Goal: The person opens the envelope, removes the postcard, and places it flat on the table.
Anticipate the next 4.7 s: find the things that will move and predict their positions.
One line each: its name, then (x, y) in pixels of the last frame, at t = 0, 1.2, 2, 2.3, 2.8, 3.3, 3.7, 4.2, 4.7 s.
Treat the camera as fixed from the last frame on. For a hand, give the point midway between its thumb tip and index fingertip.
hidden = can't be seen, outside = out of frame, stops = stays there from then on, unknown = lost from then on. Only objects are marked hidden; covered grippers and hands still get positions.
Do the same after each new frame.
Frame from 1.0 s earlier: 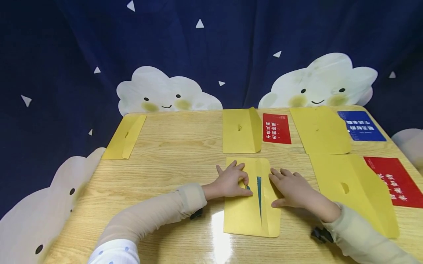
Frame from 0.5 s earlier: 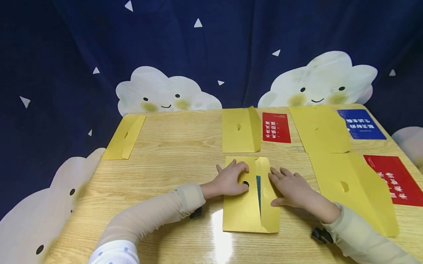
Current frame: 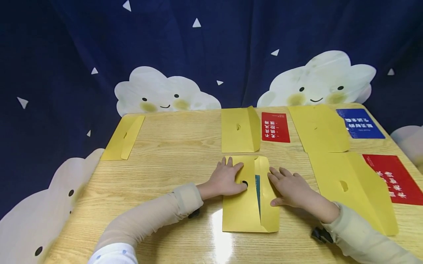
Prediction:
dark green postcard: (258, 191) (260, 190) (261, 191) (260, 191) (261, 192) (262, 192) (263, 193) (266, 194) (268, 194)

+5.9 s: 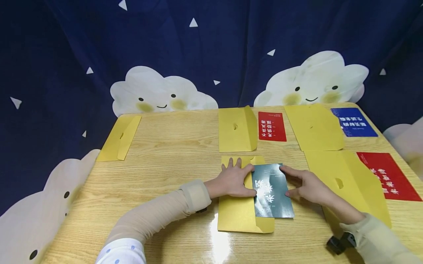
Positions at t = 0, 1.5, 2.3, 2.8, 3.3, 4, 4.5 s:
dark green postcard: (272, 191) (296, 177) (293, 180) (290, 180) stops
left hand: (257, 180) (256, 180) (255, 179) (248, 170) (220, 163) (191, 165) (169, 160)
right hand: (283, 179) (309, 169) (306, 171) (304, 173) (298, 169) (258, 163) (227, 154)

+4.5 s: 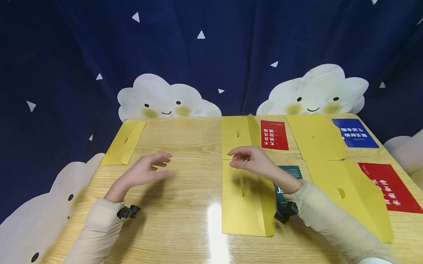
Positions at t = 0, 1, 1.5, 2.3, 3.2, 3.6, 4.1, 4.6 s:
yellow envelope: (124, 142) (124, 142) (124, 142) (125, 141) (128, 142) (133, 144) stops
left hand: (174, 164) (137, 154) (128, 149) (122, 151) (119, 153) (124, 154) (126, 159) (130, 160)
right hand: (231, 160) (188, 151) (176, 150) (160, 156) (140, 169) (137, 172) (138, 173) unknown

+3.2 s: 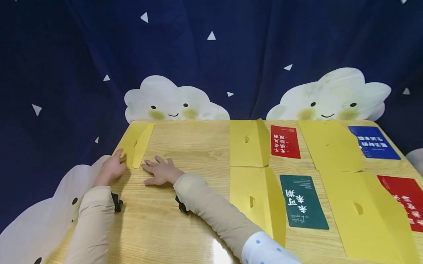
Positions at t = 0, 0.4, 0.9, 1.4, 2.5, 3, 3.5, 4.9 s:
yellow envelope: (134, 144) (139, 147) (140, 147) (141, 148) (149, 150) (154, 151) (158, 152) (173, 155)
left hand: (125, 155) (130, 157) (132, 162) (136, 163) (144, 166) (149, 166) (154, 168) (170, 171)

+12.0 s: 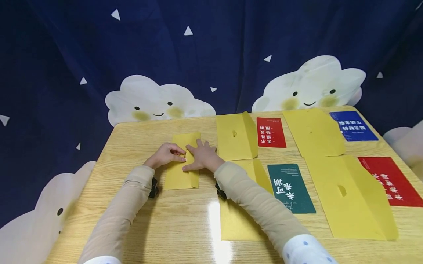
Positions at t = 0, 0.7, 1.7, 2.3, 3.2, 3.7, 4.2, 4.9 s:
left hand: (187, 157) (188, 157) (188, 157) (187, 157) (192, 147) (198, 150) stops

